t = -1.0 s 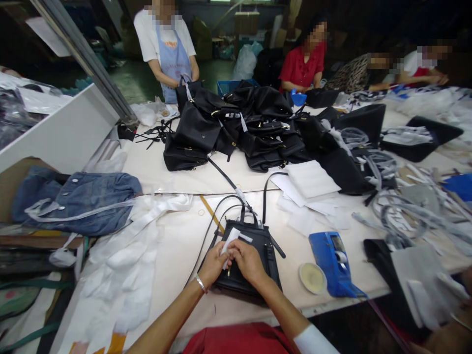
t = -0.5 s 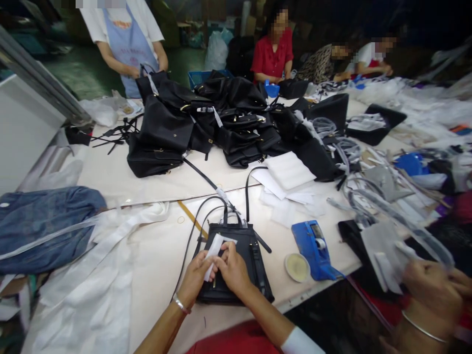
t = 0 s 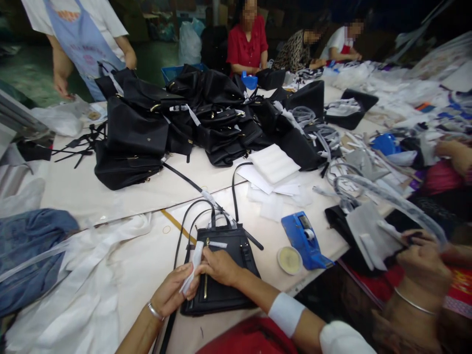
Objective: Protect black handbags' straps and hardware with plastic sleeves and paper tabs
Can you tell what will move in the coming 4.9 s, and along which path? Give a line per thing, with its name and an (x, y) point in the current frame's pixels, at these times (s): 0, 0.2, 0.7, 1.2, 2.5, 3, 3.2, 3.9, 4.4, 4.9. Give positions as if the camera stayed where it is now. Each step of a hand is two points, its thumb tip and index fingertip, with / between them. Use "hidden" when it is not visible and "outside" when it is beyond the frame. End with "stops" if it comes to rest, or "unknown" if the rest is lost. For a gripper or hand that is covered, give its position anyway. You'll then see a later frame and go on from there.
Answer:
black handbag with long straps: (221, 269) (225, 269) (224, 271) (231, 275) (232, 266) (236, 269) (236, 270) (234, 275) (221, 280) (226, 283)
white foam wrap: hidden hidden hidden hidden (269, 207) (260, 245) (258, 245) (257, 248) (255, 251) (261, 251)
left hand: (197, 263)/(200, 273) (198, 263)/(205, 267) (198, 264)/(206, 264) (260, 266)/(258, 254) (251, 237)/(256, 237) (255, 239)/(258, 237) (254, 238)/(242, 225) (257, 239)/(259, 238) (257, 249)/(262, 241) (263, 253)/(258, 238)
right hand: (198, 269)/(202, 257) (214, 255)/(213, 254) (247, 253)/(250, 240) (260, 257)/(256, 244) (276, 209)/(277, 207) (263, 242)/(252, 236) (266, 243)/(255, 234) (264, 242)/(257, 240) (263, 244)/(258, 242) (269, 244)/(262, 241)

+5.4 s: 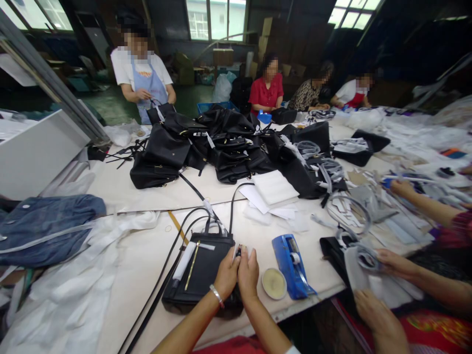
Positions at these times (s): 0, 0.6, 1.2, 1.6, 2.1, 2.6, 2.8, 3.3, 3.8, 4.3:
black handbag with long straps: (204, 273) (204, 272) (203, 272) (204, 272) (206, 270) (209, 270) (210, 270) (217, 272) stops
white foam wrap: (242, 254) (240, 254) (239, 264) (241, 261) (242, 257) (250, 259) (253, 255) (250, 263) (247, 266) (249, 269)
left hand: (241, 257)/(243, 246) (239, 256)/(242, 246) (238, 255)/(243, 251) (243, 255)/(248, 252) (244, 255)/(247, 254) (247, 264)/(254, 257) (248, 264)/(254, 259) (257, 260)/(248, 257) stops
right hand: (245, 249)/(243, 250) (243, 251)/(242, 250) (248, 253)/(243, 249) (246, 249)/(247, 256) (248, 250)/(249, 255) (254, 251)/(253, 257) (259, 250)/(253, 256) (258, 259)/(256, 259) (311, 282)/(310, 289) (321, 304)/(317, 312)

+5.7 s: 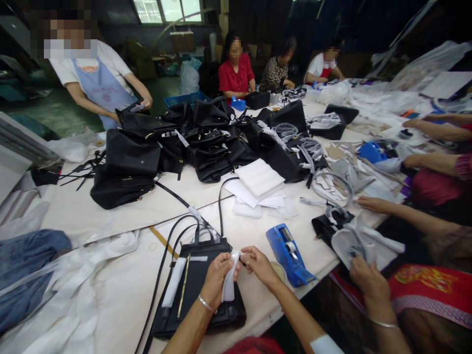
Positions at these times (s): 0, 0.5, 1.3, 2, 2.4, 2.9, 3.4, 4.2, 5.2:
black handbag with long straps: (198, 288) (199, 292) (193, 297) (205, 293) (206, 293) (203, 298) (202, 295) (202, 290) (190, 293)
white foam wrap: (231, 273) (233, 279) (229, 277) (238, 272) (239, 273) (237, 277) (236, 277) (232, 273) (215, 282)
left hand: (234, 260)/(234, 261) (232, 269)/(237, 266) (236, 276)/(238, 276) (241, 275)/(239, 276) (242, 276)/(239, 276) (239, 274)/(238, 279) (239, 276)/(236, 274) (234, 267)/(235, 274) (226, 266)/(233, 269)
right hand: (242, 256)/(241, 254) (238, 253)/(239, 260) (234, 284)/(231, 275) (317, 273)/(315, 276) (324, 284)/(323, 291) (319, 298)/(316, 299) (244, 279)/(237, 280) (238, 272)/(240, 260) (238, 256)/(238, 254)

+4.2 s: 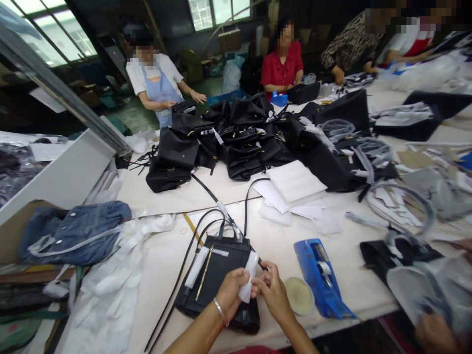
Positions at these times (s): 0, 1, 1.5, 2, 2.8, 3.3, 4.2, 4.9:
black handbag with long straps: (219, 282) (224, 280) (225, 273) (221, 271) (214, 278) (221, 277) (237, 278) (235, 269)
white foam wrap: (249, 275) (234, 279) (236, 273) (240, 271) stops
left hand: (252, 271)/(253, 277) (244, 267)/(252, 272) (181, 265)/(177, 254) (181, 249)/(181, 251) (197, 234)/(200, 238) (182, 266)/(182, 271) (170, 278)/(179, 276) (164, 303)/(168, 292)
right hand: (256, 277)/(260, 265) (258, 261)/(258, 258) (242, 270)/(243, 260) (253, 244)/(251, 245) (197, 223)/(201, 227) (165, 281)/(171, 273) (162, 323)/(168, 291) (158, 310)/(154, 309)

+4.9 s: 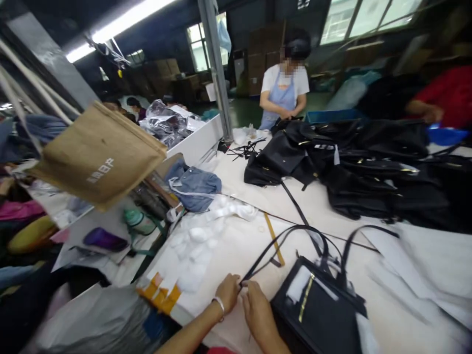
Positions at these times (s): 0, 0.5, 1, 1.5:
left hand: (239, 284)/(241, 276) (220, 295)/(223, 291) (184, 231)/(188, 227) (191, 224)/(187, 228)
right hand: (248, 291)/(243, 287) (293, 324)/(294, 347) unknown

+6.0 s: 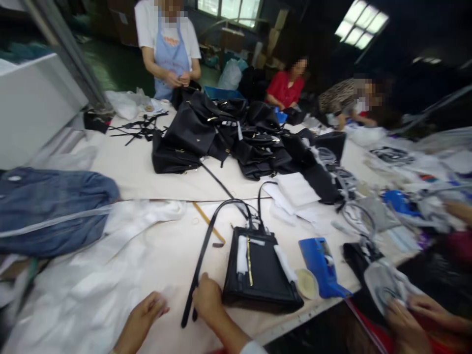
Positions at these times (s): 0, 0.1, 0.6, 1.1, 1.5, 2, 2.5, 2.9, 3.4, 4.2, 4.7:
black handbag with long straps: (261, 269) (265, 269) (264, 266) (264, 264) (264, 263) (265, 263) (265, 261) stops
right hand: (204, 289)/(205, 279) (202, 287)/(202, 279) (203, 262)/(207, 266) (199, 265)/(203, 268) (205, 257)/(207, 260) (206, 258)/(207, 261) (206, 256)/(206, 259) (204, 260)/(205, 262) (209, 257)/(210, 260) (207, 252)/(208, 254) (209, 252)/(209, 253)

